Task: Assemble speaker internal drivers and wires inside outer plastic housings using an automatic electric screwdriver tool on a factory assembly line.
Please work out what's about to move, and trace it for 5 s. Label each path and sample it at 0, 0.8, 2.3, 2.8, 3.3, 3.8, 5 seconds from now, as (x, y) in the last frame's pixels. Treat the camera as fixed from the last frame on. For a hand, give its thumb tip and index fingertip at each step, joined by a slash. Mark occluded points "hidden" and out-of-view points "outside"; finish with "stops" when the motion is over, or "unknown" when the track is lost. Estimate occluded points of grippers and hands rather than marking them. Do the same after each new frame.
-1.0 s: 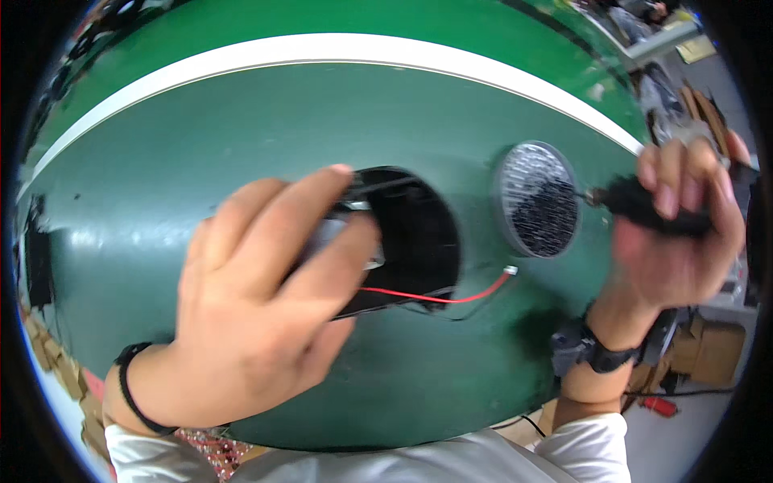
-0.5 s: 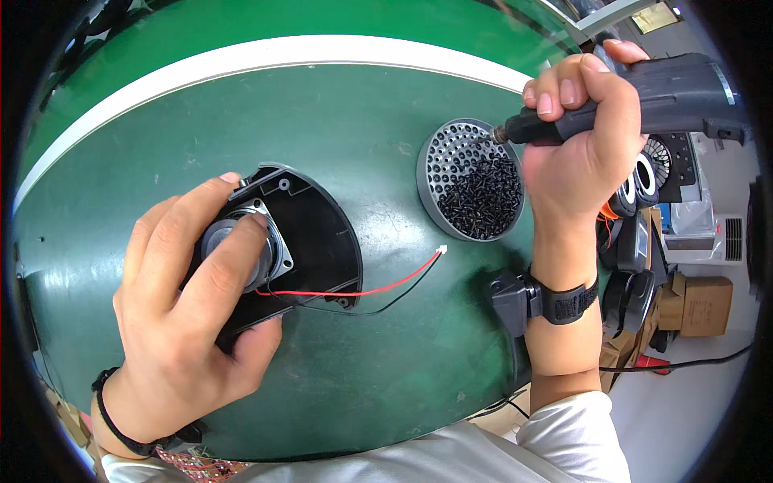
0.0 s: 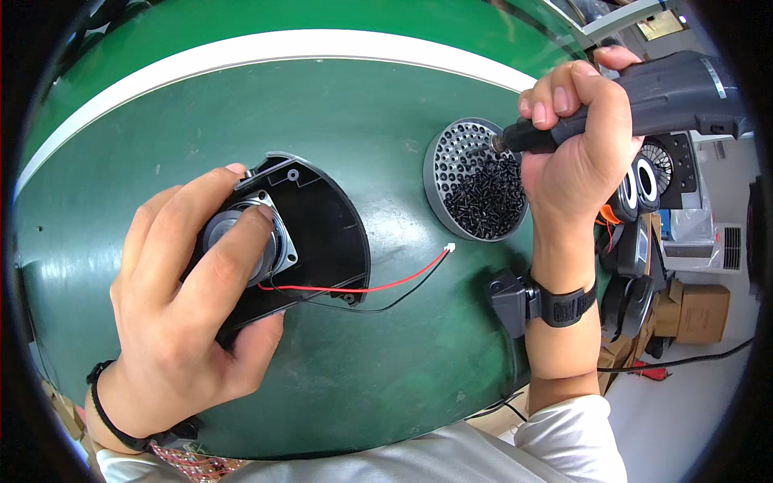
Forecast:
black speaker housing with driver and wires: (284, 245) (305, 234) (315, 222) outside outside outside outside
dark electric screwdriver: (634, 103) hidden (692, 266) hidden (741, 192) (713, 153) (713, 153)
round grey dish of black screws: (478, 180) (478, 180) (478, 180) (478, 180) (478, 180) (478, 180) (422, 167)
left hand: (249, 309)/(256, 214) (269, 299)/(288, 222) (293, 298)/(305, 212) (298, 59)/(291, 3) outside (240, 143)/(243, 103) (280, 244)/(291, 202)

